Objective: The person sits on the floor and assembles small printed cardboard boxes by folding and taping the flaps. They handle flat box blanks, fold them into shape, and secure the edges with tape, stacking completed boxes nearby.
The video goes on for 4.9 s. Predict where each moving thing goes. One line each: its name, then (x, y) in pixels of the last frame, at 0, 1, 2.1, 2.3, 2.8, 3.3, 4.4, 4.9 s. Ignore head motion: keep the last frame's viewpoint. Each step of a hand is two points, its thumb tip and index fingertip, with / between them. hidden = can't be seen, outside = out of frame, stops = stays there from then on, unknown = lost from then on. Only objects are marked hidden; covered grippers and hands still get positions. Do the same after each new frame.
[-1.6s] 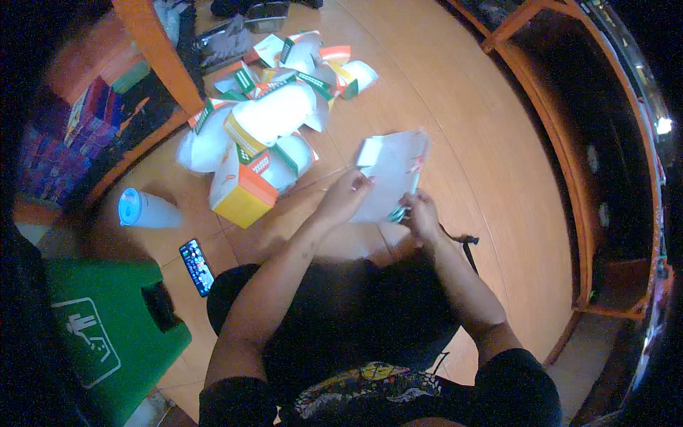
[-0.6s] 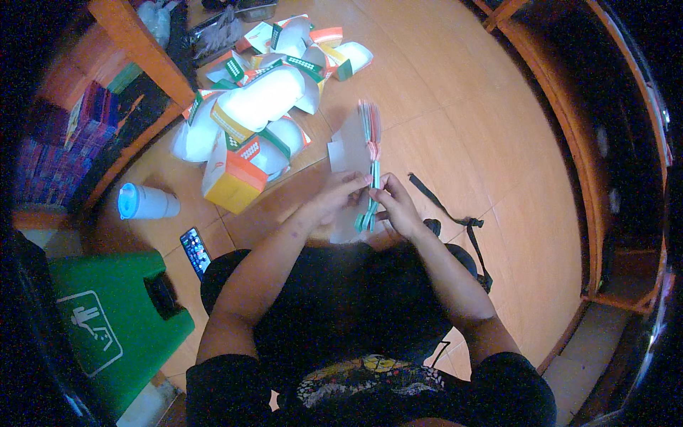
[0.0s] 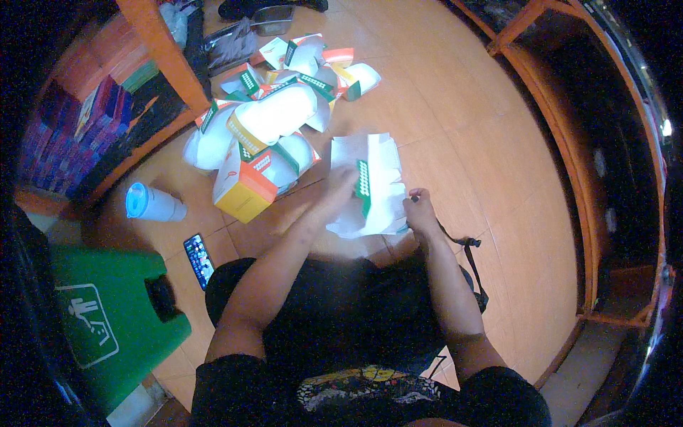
stack of flat box blanks: (384, 186) (440, 159) stops
printed cardboard food box: (350, 187) (347, 137) (327, 105) (292, 116) (267, 130) (266, 129) (277, 116) (276, 120)
left hand: (359, 172)/(365, 181) (369, 207)/(362, 192) (347, 177)/(339, 173) (349, 177)/(338, 174) (347, 176)/(334, 174) (351, 176)/(340, 174) (352, 177)/(353, 177) (352, 178)/(344, 170)
right hand: (406, 201)/(413, 193) (376, 163)/(367, 164) (374, 166)/(373, 158) (366, 175)/(364, 166) (363, 175)/(360, 168) (364, 170)/(364, 168) (366, 174)/(364, 172) (364, 178)/(363, 176)

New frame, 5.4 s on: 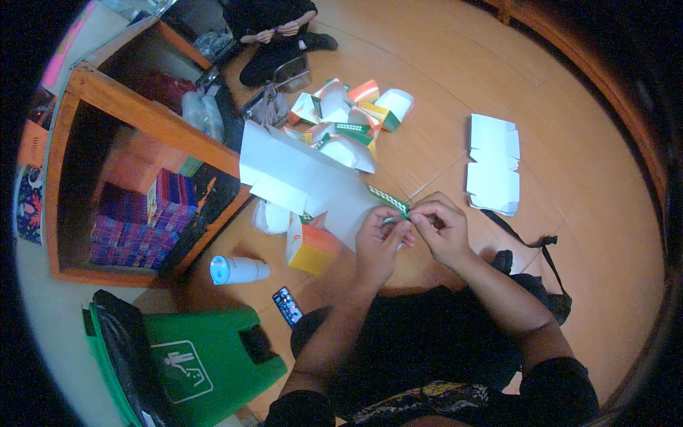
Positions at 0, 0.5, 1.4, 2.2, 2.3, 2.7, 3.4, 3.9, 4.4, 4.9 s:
printed cardboard food box: (313, 184) (344, 160) (387, 179) (373, 216) (372, 216) (385, 241) (389, 223) (411, 247) (419, 240) (422, 252)
left hand: (407, 223)/(400, 213) (406, 225)/(398, 220) (401, 234)/(394, 224) (402, 220)/(397, 220) (400, 220)/(396, 219) (402, 218)/(395, 210) (407, 226)/(401, 209) (371, 209)/(377, 209) (380, 214)/(378, 214) (392, 218)/(391, 217)
right hand: (415, 221)/(413, 215) (412, 224)/(414, 219) (428, 189)/(423, 185) (414, 215)/(412, 210) (411, 215)/(410, 210) (405, 219)/(401, 214) (407, 223)/(411, 210) (416, 222)/(408, 212) (424, 207)/(420, 202) (418, 205)/(416, 203)

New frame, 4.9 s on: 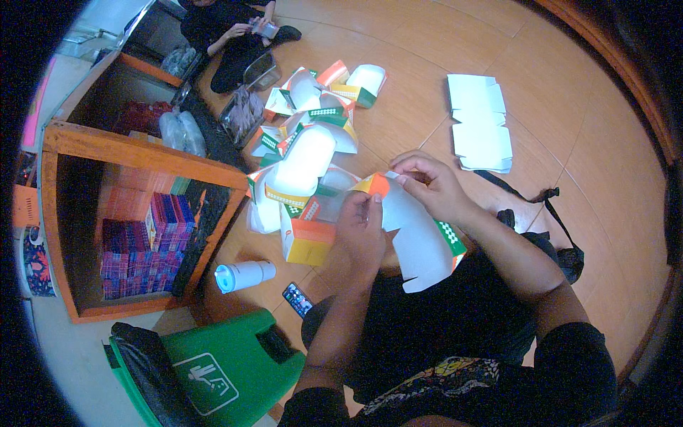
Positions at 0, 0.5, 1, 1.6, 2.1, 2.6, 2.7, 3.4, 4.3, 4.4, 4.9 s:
printed cardboard food box: (411, 226) (404, 227) (367, 199) (386, 221) (397, 223) (387, 224) (388, 227) (352, 185) (352, 177) (341, 176) (343, 159)
left hand: (374, 196)/(374, 196) (375, 199)/(372, 197) (355, 196)/(358, 194) (366, 193)/(365, 192) (384, 196)/(379, 191) (382, 194)/(373, 191) (385, 196)/(377, 194) (384, 207)/(384, 191) (403, 211)/(386, 200) (398, 208)/(386, 201) (392, 207)/(389, 200)
right hand: (398, 179)/(396, 178) (396, 180)/(392, 182) (388, 194)/(387, 184) (392, 180)/(387, 182) (390, 184)/(387, 183) (391, 186)/(387, 184) (391, 191)/(389, 187) (419, 178)/(409, 161) (403, 169)/(403, 173) (400, 169)/(398, 173) (407, 157)/(402, 161)

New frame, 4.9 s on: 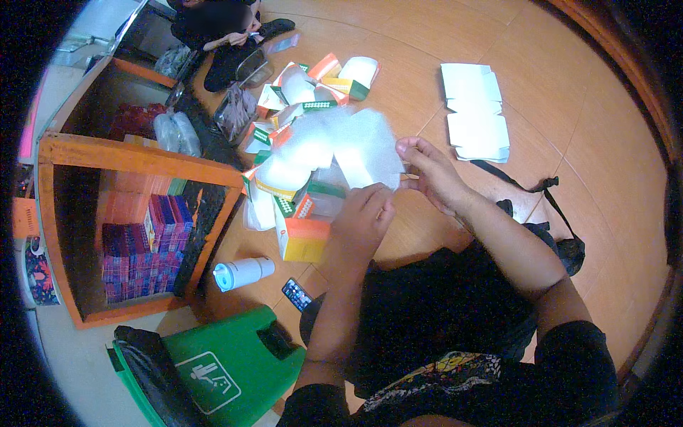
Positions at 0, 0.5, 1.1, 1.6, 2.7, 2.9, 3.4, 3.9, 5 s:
printed cardboard food box: (336, 152) (332, 151) (310, 224) (313, 230) (317, 180) (336, 187) (333, 202) (365, 204) (367, 225)
left hand: (387, 200)/(384, 192) (371, 190)/(367, 188) (377, 191)/(374, 188) (387, 191)/(379, 181) (378, 199)/(366, 193) (396, 212)/(382, 195) (357, 188)/(358, 187) (381, 193)/(378, 192) (386, 201)/(374, 191)
right hand: (402, 147)/(397, 152) (394, 162)/(390, 157) (391, 181)/(388, 174) (389, 185)/(389, 179) (378, 190)/(382, 168) (381, 190)/(387, 171) (378, 196)/(376, 192) (395, 166)/(400, 167) (397, 181)/(397, 178)

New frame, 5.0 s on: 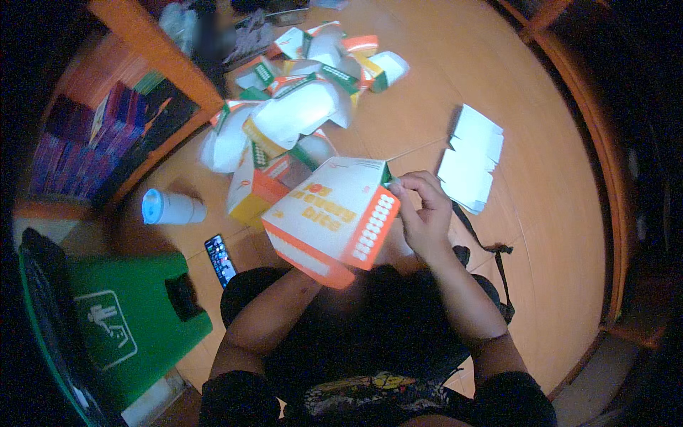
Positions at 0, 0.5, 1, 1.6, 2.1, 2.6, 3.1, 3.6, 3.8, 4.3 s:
printed cardboard food box: (333, 217) (378, 215) (385, 195) (392, 111) (392, 111) (397, 108) (336, 132) (338, 180) (370, 198) (372, 216)
left hand: (369, 202)/(359, 186) (388, 213)/(383, 196) (393, 217)/(390, 201) (451, 390)/(449, 383) (427, 413)/(426, 404) (433, 315)/(428, 311) (312, 141)/(284, 124) (308, 163)/(299, 127) (322, 155)/(306, 133) (342, 165)/(344, 168)
right hand: (396, 189)/(395, 187) (422, 187)/(419, 186) (409, 198)/(415, 186) (472, 148)/(462, 141) (456, 150)/(455, 146) (384, 134)/(383, 133) (385, 190)/(388, 190) (406, 173)/(413, 154) (405, 168)/(405, 162) (392, 177)/(390, 167)

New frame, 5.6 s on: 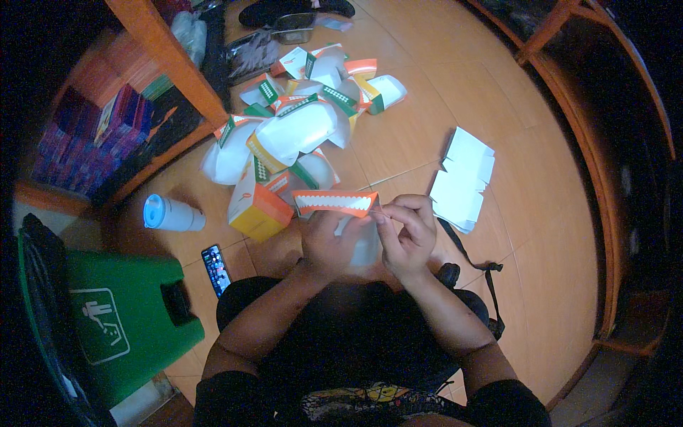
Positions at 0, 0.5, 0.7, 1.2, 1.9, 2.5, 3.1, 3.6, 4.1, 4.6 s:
printed cardboard food box: (344, 219) (341, 208) (340, 207) (339, 210) (340, 216) (341, 224) (323, 199) (359, 192) (351, 188) (363, 209)
left hand: (363, 218)/(356, 207) (364, 206)/(363, 195) (363, 205)/(364, 192) (362, 206)/(362, 196) (362, 207)/(359, 195) (367, 203)/(368, 192) (364, 199)/(366, 188) (328, 172)/(326, 150) (345, 185)/(340, 171) (356, 198)/(361, 179)
right hand: (377, 215)/(381, 206) (376, 206)/(380, 200) (376, 205)/(381, 199) (376, 206)/(379, 202) (374, 208)/(375, 199) (375, 207)/(377, 203) (383, 205)/(385, 190) (396, 180)/(389, 173) (381, 196)/(378, 183) (395, 194)/(389, 180)

